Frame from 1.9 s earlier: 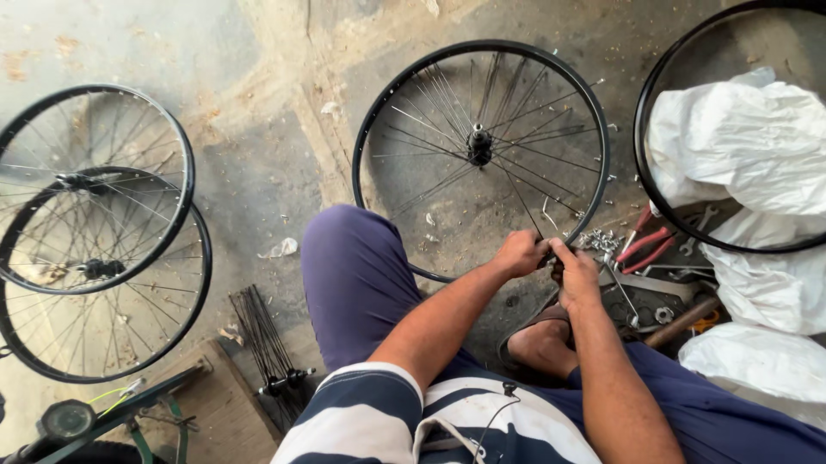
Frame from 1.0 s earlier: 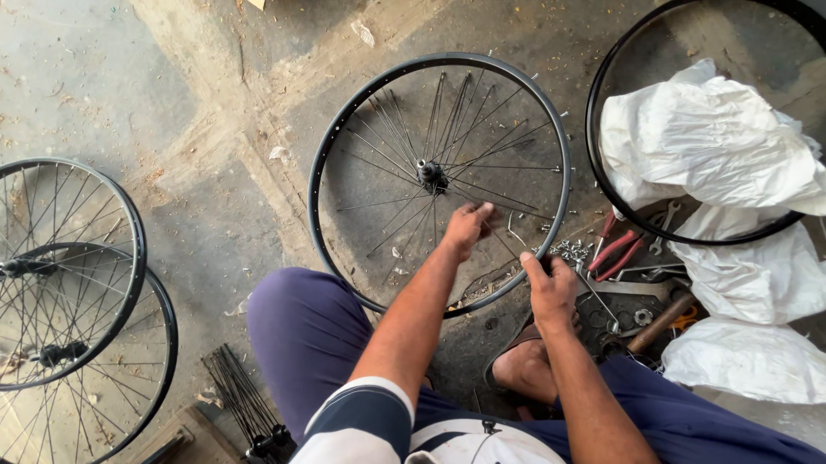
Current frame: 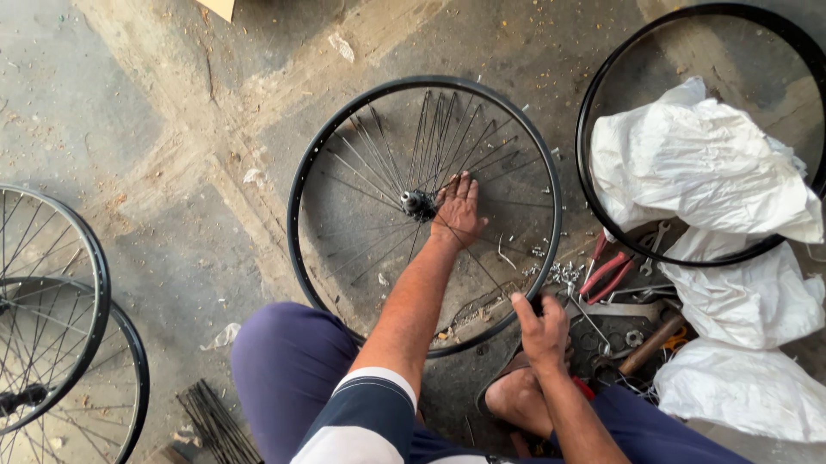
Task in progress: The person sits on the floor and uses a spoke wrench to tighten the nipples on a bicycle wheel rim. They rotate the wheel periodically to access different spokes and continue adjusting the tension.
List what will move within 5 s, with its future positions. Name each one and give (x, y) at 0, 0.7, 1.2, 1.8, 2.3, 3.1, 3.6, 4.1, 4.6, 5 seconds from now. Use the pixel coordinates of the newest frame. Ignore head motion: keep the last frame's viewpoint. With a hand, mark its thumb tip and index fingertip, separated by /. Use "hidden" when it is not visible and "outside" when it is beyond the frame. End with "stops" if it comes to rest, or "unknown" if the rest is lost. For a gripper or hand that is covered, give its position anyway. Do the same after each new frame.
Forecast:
partly laced black bicycle wheel: (425, 214) (426, 213) (431, 201) (432, 210) (405, 206) (419, 216) (410, 217) (410, 218) (423, 209) (425, 204)
left hand: (487, 219)/(472, 179) (529, 230)/(539, 189) (444, 247)/(445, 243) (381, 224)/(383, 194) (344, 249)/(346, 243) (393, 190)/(397, 190) (368, 205)/(378, 204) (458, 286)/(462, 300) (492, 293)/(493, 296) (526, 277)/(527, 280)
right hand: (517, 295)/(522, 300) (519, 305)/(525, 305) (517, 269)/(530, 278) (512, 275)/(528, 283) (492, 271)/(507, 275) (518, 274)/(532, 281) (514, 269)/(523, 272) (509, 266)/(521, 273) (535, 246)/(541, 254) (586, 296)/(582, 289)

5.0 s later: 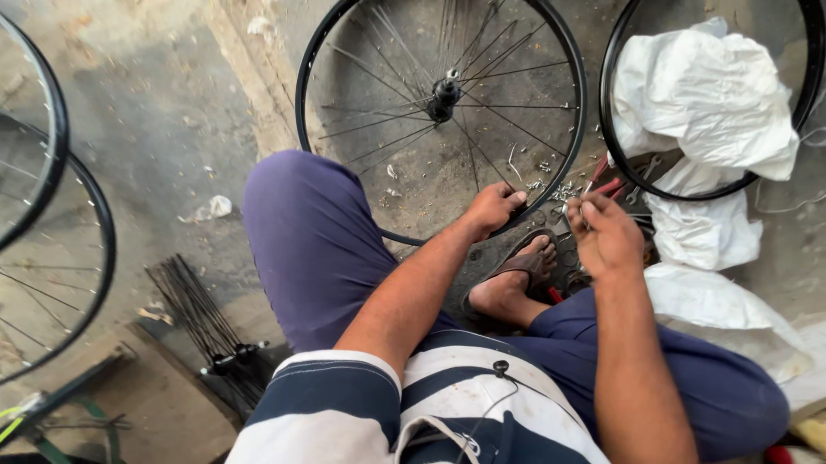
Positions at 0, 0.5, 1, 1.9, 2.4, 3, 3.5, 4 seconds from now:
handful of small silver spoke nipples: (583, 219) (578, 233) (564, 220) (557, 220) hidden hidden hidden hidden
left hand: (528, 192)/(526, 197) (540, 188)/(537, 190) (545, 189)/(541, 191) (544, 187)/(538, 192) (534, 184)/(522, 190) (520, 163)/(508, 173) (517, 167)/(513, 179) (517, 169)/(513, 182)
right hand: (587, 207)/(584, 200) (586, 218)/(578, 215) (561, 216)/(562, 207) (550, 208)/(550, 200) (535, 203)/(542, 194) (507, 175)/(516, 164) (505, 182)/(511, 171) (516, 178)/(515, 168)

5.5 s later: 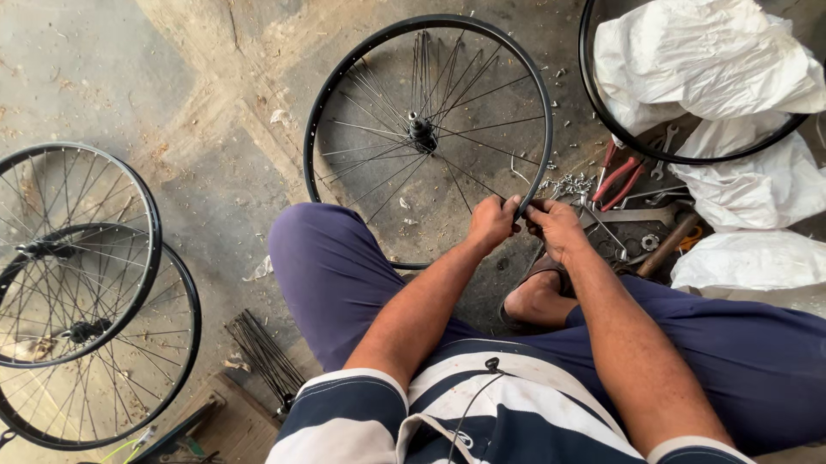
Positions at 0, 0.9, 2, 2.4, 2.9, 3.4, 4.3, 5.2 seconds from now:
partly laced black bicycle wheel: (429, 140) (443, 127) (447, 125) (447, 127) (443, 126) (442, 127) (441, 128) (445, 122)
handful of small silver spoke nipples: hidden (594, 223) hidden hidden hidden hidden hidden (551, 207)
left hand: (515, 197)/(506, 212) (540, 181)/(532, 186) (536, 175)/(532, 182) (535, 176)/(531, 182) (537, 176)/(532, 184) (533, 178)/(531, 183) (526, 178)/(514, 160) (542, 188)/(545, 170)
right hand: (525, 204)/(520, 204) (587, 207)/(586, 204) (564, 202)/(562, 192) (564, 205)/(562, 198) (561, 206)/(560, 198) (554, 202)/(554, 196) (534, 192)/(533, 186) (553, 193)/(545, 188)

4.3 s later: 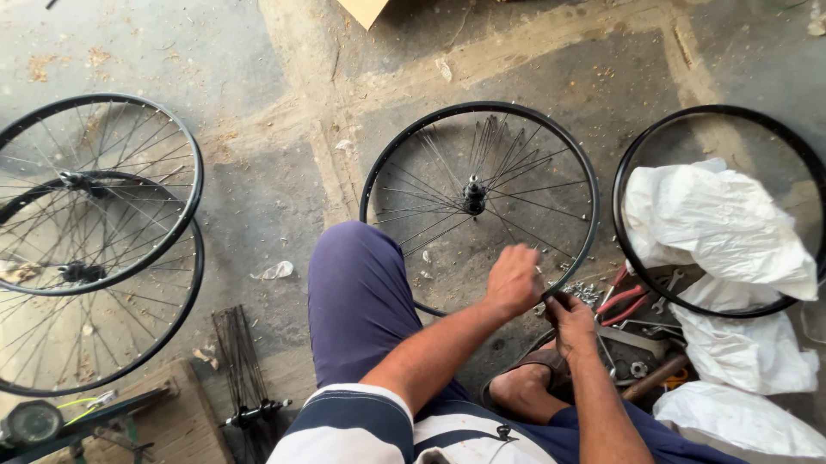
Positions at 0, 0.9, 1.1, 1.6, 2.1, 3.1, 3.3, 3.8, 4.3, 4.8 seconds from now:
partly laced black bicycle wheel: (479, 209) (484, 205) (484, 205) (483, 206) (483, 206) (478, 211) (476, 209) (474, 212) (475, 210) (460, 229)
left hand: (544, 278)/(538, 259) (554, 292)/(560, 277) (553, 291)/(558, 277) (554, 294)/(559, 279) (552, 294)/(562, 276) (546, 287)/(555, 270) (546, 286)/(556, 267) (449, 233)/(444, 212) (536, 232)/(520, 218) (482, 249)/(482, 231)
right hand: (546, 293)/(546, 287) (563, 300)/(557, 293) (563, 299)/(557, 293) (558, 292)/(554, 294) (577, 286)/(559, 295) (568, 273)/(549, 284) (563, 271)/(544, 290) (553, 274)/(544, 287) (533, 288)/(545, 303) (539, 291)/(548, 296)

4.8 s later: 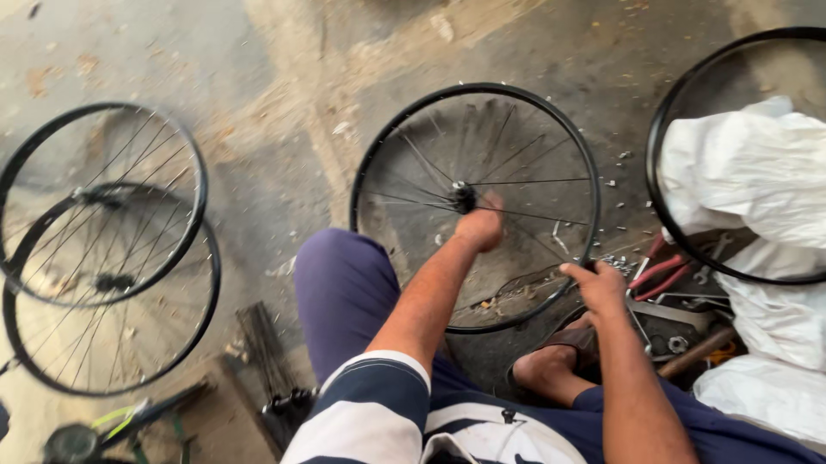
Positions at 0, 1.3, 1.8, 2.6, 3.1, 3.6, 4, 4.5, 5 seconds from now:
partly laced black bicycle wheel: (475, 206) (475, 210) (475, 211) (472, 209) (487, 202) (489, 206) (492, 206) (488, 205) (484, 203)
handful of small silver spoke nipples: hidden hidden hidden hidden hidden (661, 319) (635, 313) (628, 307) (621, 301)
left hand: (500, 226)/(499, 206) (456, 216)/(452, 215) (440, 200)/(437, 202) (476, 264)/(476, 274) (557, 277)/(560, 284) (595, 276)/(598, 278) (600, 277)/(600, 281) (594, 273)/(596, 278) (590, 272)/(592, 277)
right hand: (564, 268)/(575, 272) (564, 265)/(571, 272) (567, 270)/(572, 275) (563, 265)/(569, 271) (609, 238)/(608, 240) (661, 291)/(653, 287) (638, 291)/(634, 290) (613, 296)/(616, 286) (600, 293)/(602, 286)

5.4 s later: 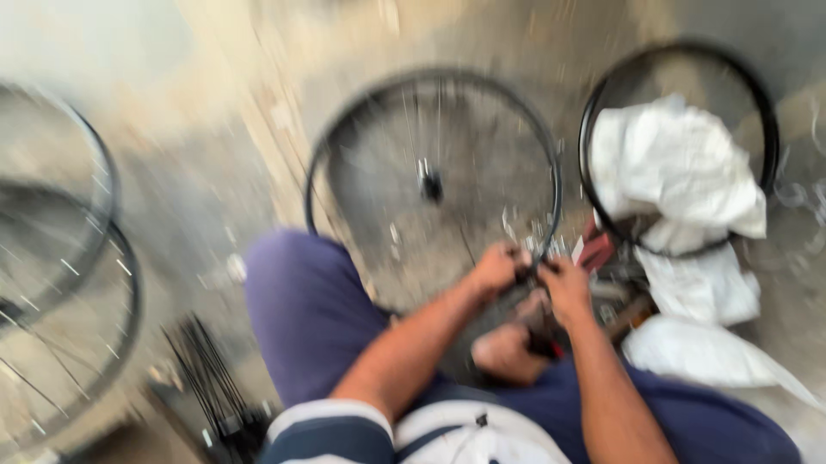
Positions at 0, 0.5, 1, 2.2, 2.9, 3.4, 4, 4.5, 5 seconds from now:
left hand: (534, 258)/(535, 256) (527, 220)/(529, 238) (523, 221)/(524, 236) (512, 259)/(510, 251) (526, 246)/(523, 242) (526, 244)/(524, 240) (521, 229)/(514, 210) (504, 248)/(494, 259) (517, 241)/(519, 245)
right hand: (539, 269)/(540, 261) (520, 236)/(520, 226) (518, 240)/(516, 231) (522, 261)/(519, 251) (528, 251)/(525, 241) (529, 249)/(525, 240) (521, 243)/(518, 233) (529, 221)/(528, 221) (562, 270)/(561, 267)

